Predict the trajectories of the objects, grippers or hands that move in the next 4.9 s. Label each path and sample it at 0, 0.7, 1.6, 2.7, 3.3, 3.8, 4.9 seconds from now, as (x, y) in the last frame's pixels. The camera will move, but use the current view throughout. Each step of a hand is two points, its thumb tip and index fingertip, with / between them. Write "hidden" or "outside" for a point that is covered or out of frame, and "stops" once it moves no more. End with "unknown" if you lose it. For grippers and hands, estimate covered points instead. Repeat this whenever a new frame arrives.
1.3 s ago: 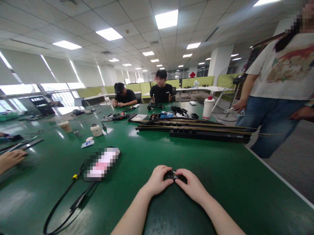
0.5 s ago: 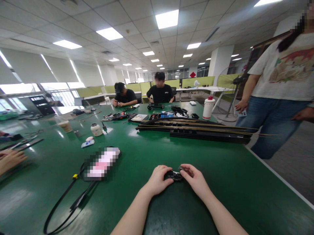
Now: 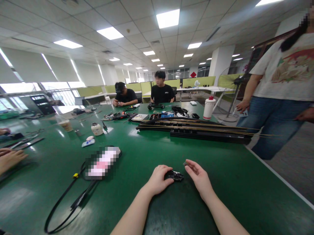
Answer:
small mouse scroll wheel: (184, 164) (186, 163) (182, 166) (178, 174) stops
right hand: (185, 167)/(185, 161) (187, 165)/(187, 161) (183, 169)/(182, 165) (183, 184)/(177, 174) (181, 181)/(177, 170) (181, 181)/(177, 171) (178, 179)/(175, 174)

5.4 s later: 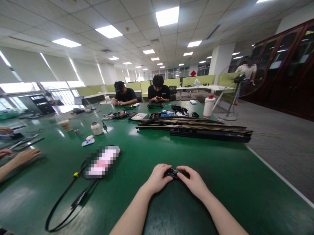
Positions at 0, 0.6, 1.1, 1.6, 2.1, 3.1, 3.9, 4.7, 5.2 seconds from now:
small mouse scroll wheel: (176, 170) (182, 165) (185, 163) (186, 163) (185, 161) (173, 172) stops
right hand: (179, 173)/(177, 169) (182, 167)/(182, 164) (186, 164)/(186, 161) (187, 164)/(186, 160) (185, 163)/(185, 160) (175, 178)/(172, 173) (178, 179)/(174, 169) stops

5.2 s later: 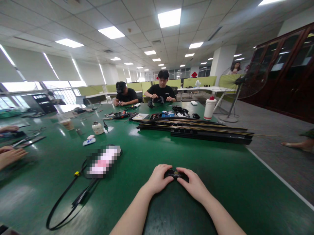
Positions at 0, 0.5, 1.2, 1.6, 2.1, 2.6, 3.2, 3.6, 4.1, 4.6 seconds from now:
small mouse scroll wheel: (176, 172) (176, 172) (175, 173) (175, 174) (177, 171) (183, 166) (186, 164) stops
right hand: (179, 178)/(176, 169) (179, 180)/(176, 169) (177, 178)/(175, 174) (178, 178)/(175, 174) (180, 174)/(177, 170) (183, 167)/(182, 163) (188, 164)/(186, 161) stops

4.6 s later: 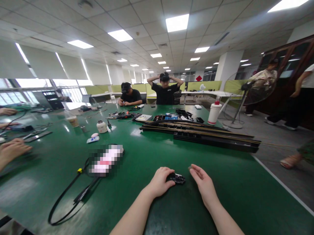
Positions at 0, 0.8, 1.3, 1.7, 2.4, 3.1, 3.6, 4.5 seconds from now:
small mouse scroll wheel: (189, 168) (177, 176) stops
right hand: (190, 169)/(191, 166) (179, 182)/(176, 178) (181, 185)/(179, 171) (182, 186)/(179, 172) (182, 185)/(178, 173) (181, 184)/(178, 174) (181, 183)/(178, 174) (180, 182)/(177, 177)

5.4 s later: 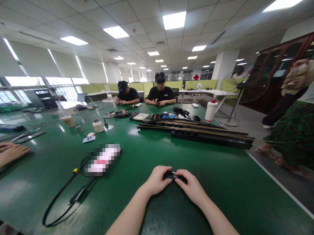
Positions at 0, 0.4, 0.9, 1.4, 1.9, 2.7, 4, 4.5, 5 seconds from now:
small mouse scroll wheel: (175, 174) (178, 172) (184, 167) (187, 166) (188, 166) (185, 165) (174, 173) stops
right hand: (177, 179)/(174, 175) (179, 173)/(178, 170) (184, 168)/(185, 164) (188, 166)/(187, 163) (189, 166)/(188, 163) (185, 167)/(186, 164) (177, 181)/(172, 178) (179, 183)/(175, 169) (178, 182)/(175, 170)

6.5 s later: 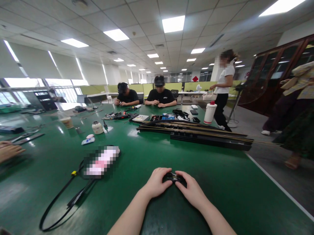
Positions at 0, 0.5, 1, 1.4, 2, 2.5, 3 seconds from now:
small mouse scroll wheel: hidden (175, 176) (175, 176) (175, 176) (174, 177) (176, 176) (181, 172)

